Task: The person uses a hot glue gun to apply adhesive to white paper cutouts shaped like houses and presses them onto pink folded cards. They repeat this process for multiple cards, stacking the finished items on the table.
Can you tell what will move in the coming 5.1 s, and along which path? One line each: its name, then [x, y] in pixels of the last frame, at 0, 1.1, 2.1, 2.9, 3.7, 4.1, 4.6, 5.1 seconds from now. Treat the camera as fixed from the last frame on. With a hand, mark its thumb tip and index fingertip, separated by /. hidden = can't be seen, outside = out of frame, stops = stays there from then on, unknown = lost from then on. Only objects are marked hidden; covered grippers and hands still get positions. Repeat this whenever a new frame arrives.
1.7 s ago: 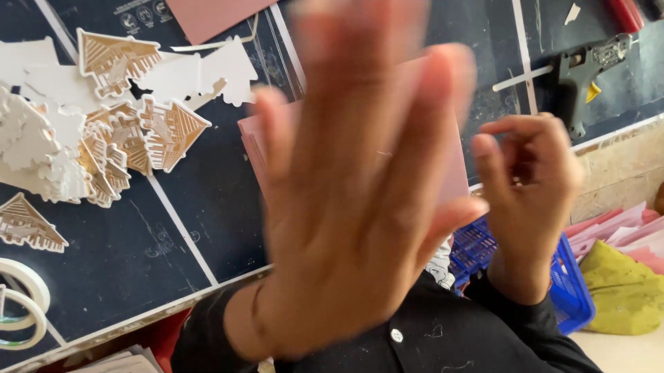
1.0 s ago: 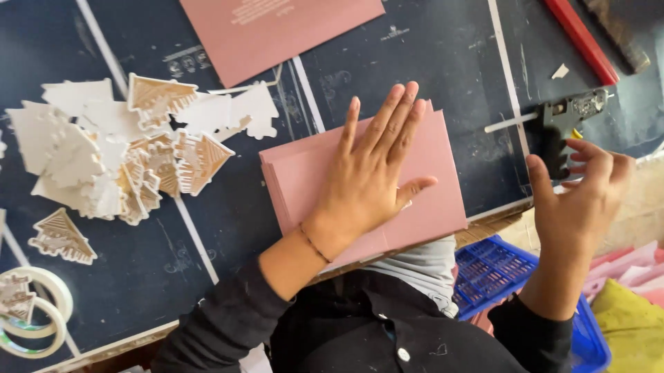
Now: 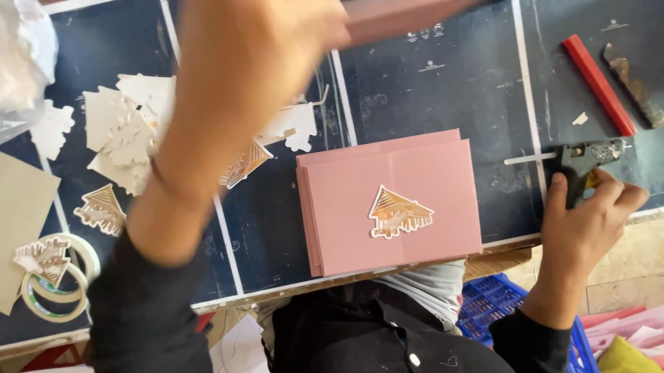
black hot glue gun: [579, 163] [583, 252] [432, 260] [432, 265] [448, 250] [486, 240] [590, 164] [582, 165]
pink folded card: [399, 17] [396, 205] stops
gold and white house cutout: hidden [235, 153] [355, 226] [354, 209] [357, 208] [348, 195] [377, 192] [406, 189]
left hand: [337, 13]/[327, 30] [224, 167]/[221, 164] [340, 231]/[339, 213] [331, 214]/[330, 200] [335, 214]/[333, 198] [327, 201]/[322, 188] [360, 200]/[354, 198] [396, 208]/[383, 214]
right hand: [561, 175]/[597, 175] [610, 277]/[566, 254] [415, 263]/[426, 261] [417, 273]/[430, 263] [426, 257]/[445, 256] [464, 243]/[477, 240] [568, 186]/[614, 168] [405, 232]/[411, 221]

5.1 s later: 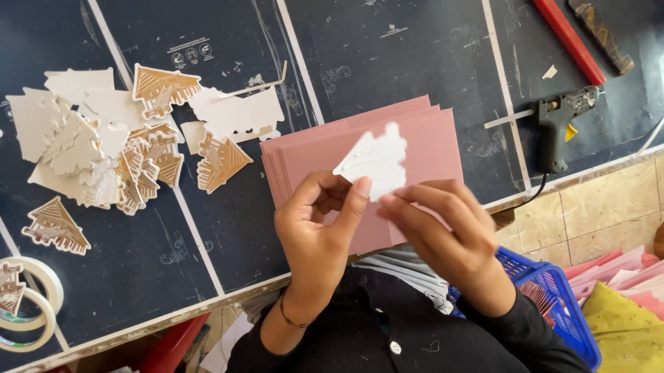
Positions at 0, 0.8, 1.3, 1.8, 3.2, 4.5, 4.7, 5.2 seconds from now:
gold and white house cutout: [375, 163] [380, 185] [372, 191] [368, 194] [368, 195] [392, 191] [396, 190] [369, 197]
left hand: [366, 184]/[355, 192] [346, 207]/[341, 208] [350, 207]/[342, 219] [347, 209]/[339, 225] [348, 208]/[338, 226] [473, 201]/[457, 128] [435, 195]/[423, 119] [288, 217]/[277, 199]
right hand: [379, 209]/[383, 197] [413, 186]/[413, 181] [398, 190]/[402, 185] [392, 190]/[395, 187] [393, 190]/[396, 191] [454, 180]/[456, 175] [486, 152]/[492, 128] [429, 160]/[439, 172]

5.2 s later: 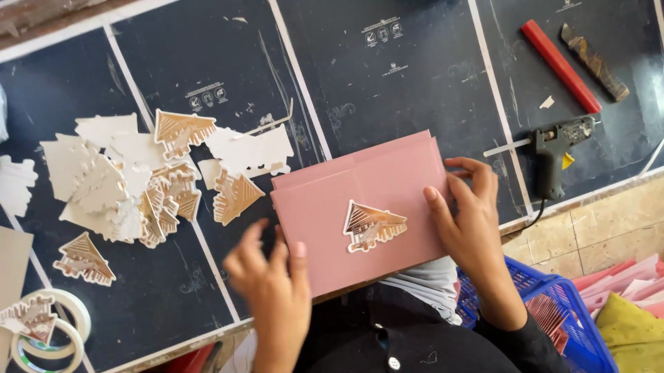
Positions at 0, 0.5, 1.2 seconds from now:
pink folded card: [363, 217] [376, 212] [392, 210]
stack of decorated pink cards: [359, 211] [374, 201] [393, 197]
gold and white house cutout: [373, 225] [390, 229] hidden
left hand: [297, 248]/[286, 229] [309, 244]/[282, 204] [320, 210]/[296, 171]
right hand: [430, 190]/[441, 200] [463, 197]/[483, 176] [459, 218]/[451, 187]

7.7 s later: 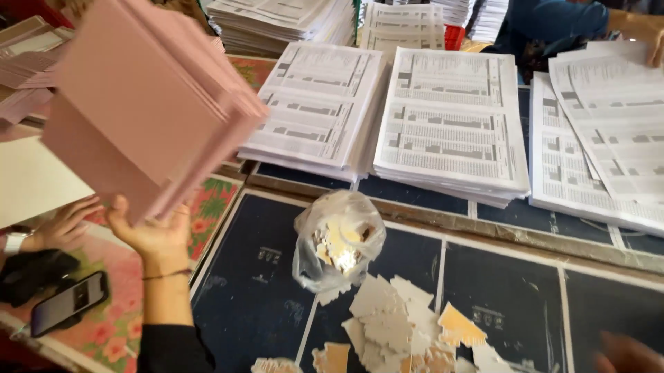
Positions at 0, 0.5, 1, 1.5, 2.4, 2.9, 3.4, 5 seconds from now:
stack of plain pink cards: [150, 109] outside outside [619, 314] [646, 368] [622, 305] [615, 330] [615, 330]
pink folded card: hidden hidden hidden hidden hidden hidden [621, 304] outside
left hand: [122, 203]/[133, 190] outside/[426, 316] [560, 280]/[570, 261] [533, 266]/[547, 254] [578, 325]/[561, 311] [600, 248]/[614, 224] [602, 360]/[622, 349] outside
right hand: [574, 336]/[589, 314] outside/[614, 364] outside outside outside [655, 372]/outside outside outside

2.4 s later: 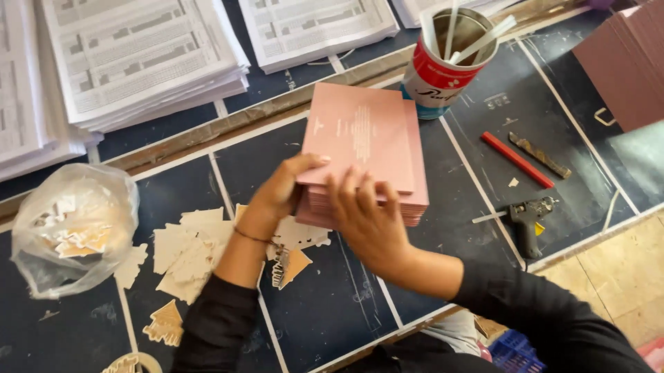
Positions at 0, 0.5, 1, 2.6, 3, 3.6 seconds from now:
black hot glue gun: [525, 219] [525, 219] [525, 219] [523, 203] [533, 256] [457, 280]
gold and white house cutout: [292, 266] [292, 266] [292, 266] [292, 266] [284, 261] [309, 269]
stack of plain pink cards: [361, 155] [331, 119] [334, 142] stops
pink folded card: hidden hidden [331, 119] [383, 265] stops
left hand: [324, 154]/[327, 149] [300, 82]/[308, 53] [336, 169]/[340, 153] [286, 262]/[277, 247] [298, 267]/[281, 248] [293, 270]/[294, 258]
right hand: [351, 203]/[330, 174] [366, 155]/[358, 118] [396, 170]/[395, 145] [516, 214]/[537, 210] [539, 242]/[520, 238] [447, 300]/[445, 262]

